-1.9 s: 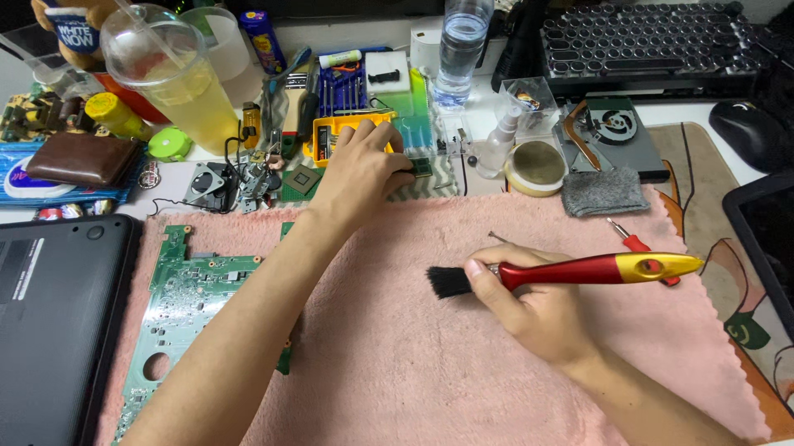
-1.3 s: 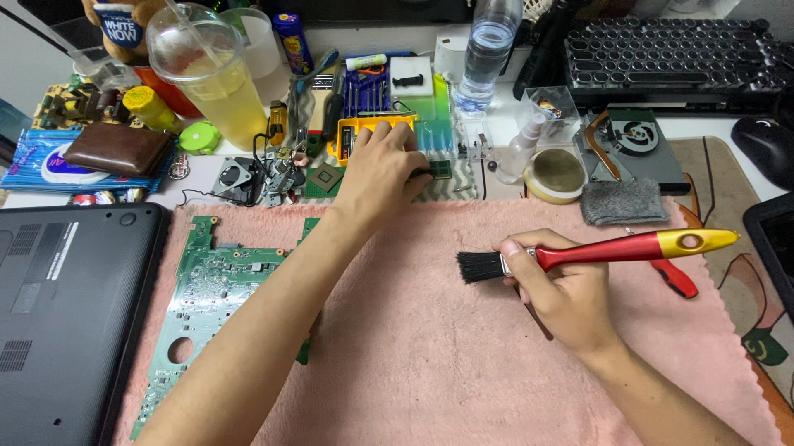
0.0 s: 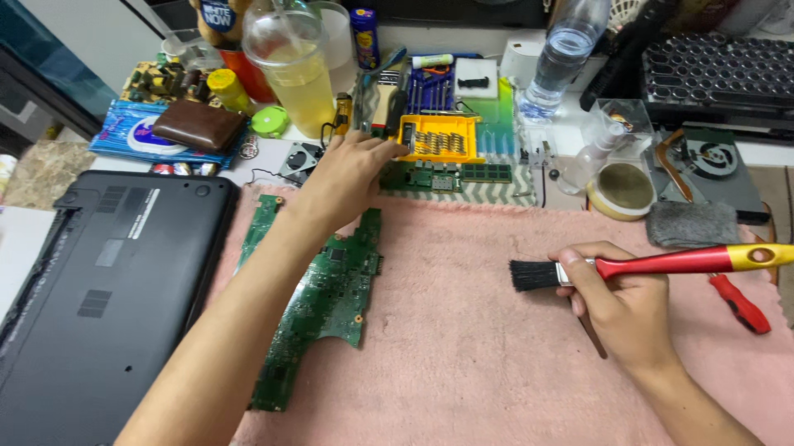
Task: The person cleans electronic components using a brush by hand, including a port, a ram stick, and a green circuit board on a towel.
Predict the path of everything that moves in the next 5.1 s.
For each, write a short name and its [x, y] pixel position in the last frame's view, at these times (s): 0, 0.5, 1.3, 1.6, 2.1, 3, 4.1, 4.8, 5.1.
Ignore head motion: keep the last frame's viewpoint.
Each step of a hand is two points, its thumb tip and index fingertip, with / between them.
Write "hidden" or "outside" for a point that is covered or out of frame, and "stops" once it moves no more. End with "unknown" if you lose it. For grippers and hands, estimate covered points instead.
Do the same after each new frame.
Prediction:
red and yellow paintbrush: [651, 264] [629, 264] [579, 288] [609, 292] outside [651, 238] stops
green laptop motherboard: [316, 295] [316, 295] [316, 295] [301, 302] [292, 314] [499, 329] [443, 324] stops
dark metal tweezers: [593, 336] [593, 336] [593, 336] [593, 336] [593, 336] [593, 336] [593, 336] [516, 211] [520, 241]
left hand: [368, 180]/[403, 150] [376, 181]/[395, 145] [316, 328]/[322, 225] [329, 362]/[344, 230] [311, 357]/[315, 171] [501, 384]/[395, 197] [343, 429]/[349, 399] [378, 377]/[376, 352] [370, 375]/[373, 351]
right hand: [569, 253]/[555, 259] [567, 254]/[550, 260] [559, 253]/[546, 258] [560, 253]/[549, 251] [653, 237]/[643, 281] [602, 330]/[556, 306] [586, 305]/[579, 280] [525, 249]/[526, 229] [540, 272]/[529, 256]

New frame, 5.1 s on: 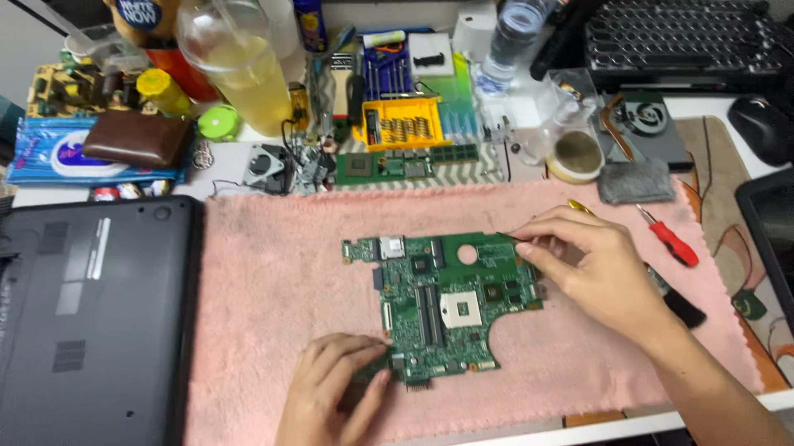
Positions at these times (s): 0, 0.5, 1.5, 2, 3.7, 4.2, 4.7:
dark metal tweezers: [516, 239] [526, 234] [386, 99] [386, 105] hidden hidden hidden
left hand: [388, 374]/[386, 351] [375, 366]/[379, 353] [372, 356]/[370, 346] [370, 352]/[370, 346] unknown
right hand: [524, 252]/[513, 238] [533, 245]/[528, 236] [399, 109]/[390, 108] [393, 117]/[386, 105] [395, 120]/[387, 110] [413, 90]/[410, 78] [563, 150]/[620, 90]

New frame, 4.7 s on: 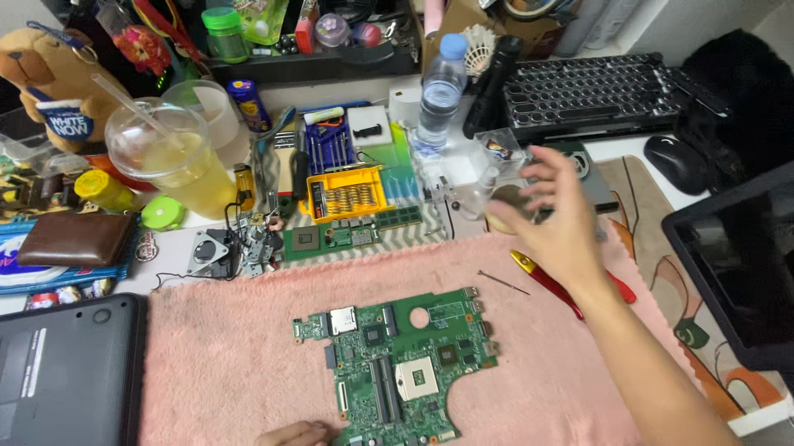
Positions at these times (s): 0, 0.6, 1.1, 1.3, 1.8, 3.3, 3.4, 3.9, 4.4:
small clear spray bottle: [478, 195] [527, 198] [524, 291] [524, 314] [524, 331] [403, 401] [404, 385] [372, 311] [460, 303]
left hand: outside [324, 424]/[329, 422] [319, 434]/[326, 426] [321, 439]/[328, 429] outside/[328, 438] outside/[192, 439] outside/[195, 434] outside/[198, 432] outside/[215, 426]
right hand: [490, 210]/[531, 152] [526, 198]/[558, 140] [519, 296]/[500, 261] [512, 315]/[493, 288] [513, 338]/[490, 307] [378, 418]/[345, 411] [383, 406]/[359, 389] [342, 330]/[329, 315] [437, 319]/[422, 293]

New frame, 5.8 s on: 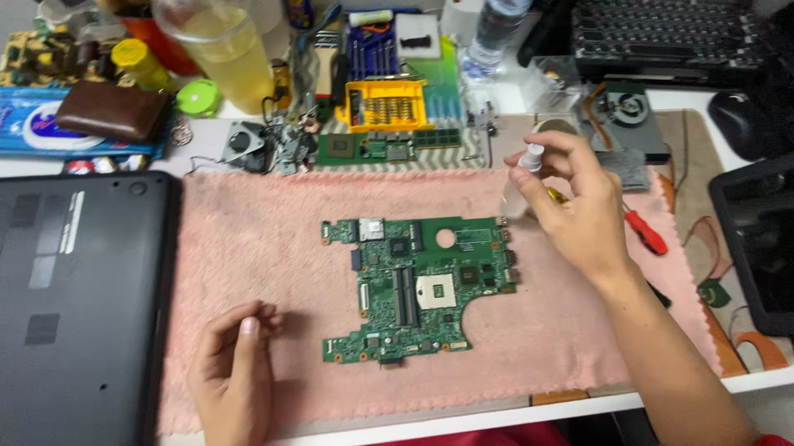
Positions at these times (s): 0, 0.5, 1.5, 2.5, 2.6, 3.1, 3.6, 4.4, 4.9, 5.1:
small clear spray bottle: [521, 183] [524, 131] [517, 138] stops
left hand: [250, 327]/[254, 308] [247, 320]/[250, 305] [402, 211]/[395, 188] [348, 428]/[346, 410] [337, 434]/[340, 420] [327, 428]/[326, 415] [326, 437]/[317, 431] [392, 439]/[397, 420] [307, 370]/[250, 318] [311, 365]/[257, 319]
right hand: [518, 172]/[531, 141] [523, 126]/[547, 101] [441, 196]/[430, 186] [536, 403]/[533, 385] [535, 403]/[533, 389] [531, 403]/[535, 402] [532, 406]/[540, 407] [458, 434]/[452, 423] [530, 323]/[539, 318] [519, 340]/[525, 296]

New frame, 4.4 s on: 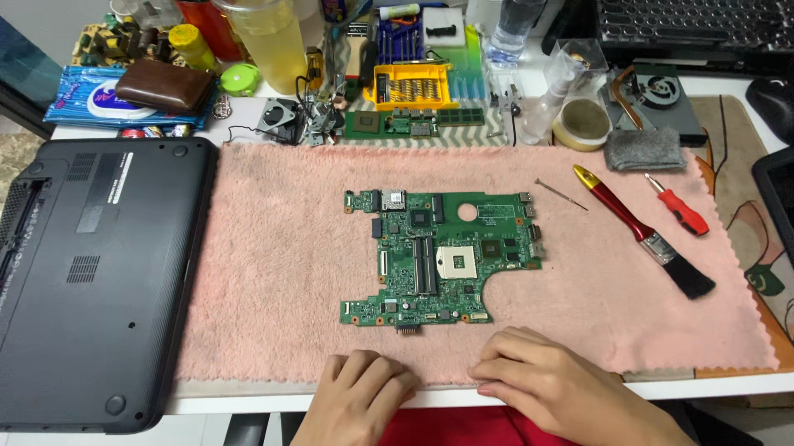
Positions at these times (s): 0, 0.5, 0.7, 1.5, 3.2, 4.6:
pink towel: [465, 260] [452, 258] [456, 257] [443, 260] [423, 263] [463, 266]
left hand: [407, 397]/[413, 381] [325, 316]/[272, 260] [328, 315]/[279, 265] [328, 320]/[271, 275] [315, 329]/[299, 315] [365, 165]/[366, 156]
right hand: [478, 391]/[471, 381] [557, 290]/[567, 286] [545, 309]/[552, 263] [546, 320]/[549, 257] [686, 351]/[735, 288] [490, 159]/[476, 148]

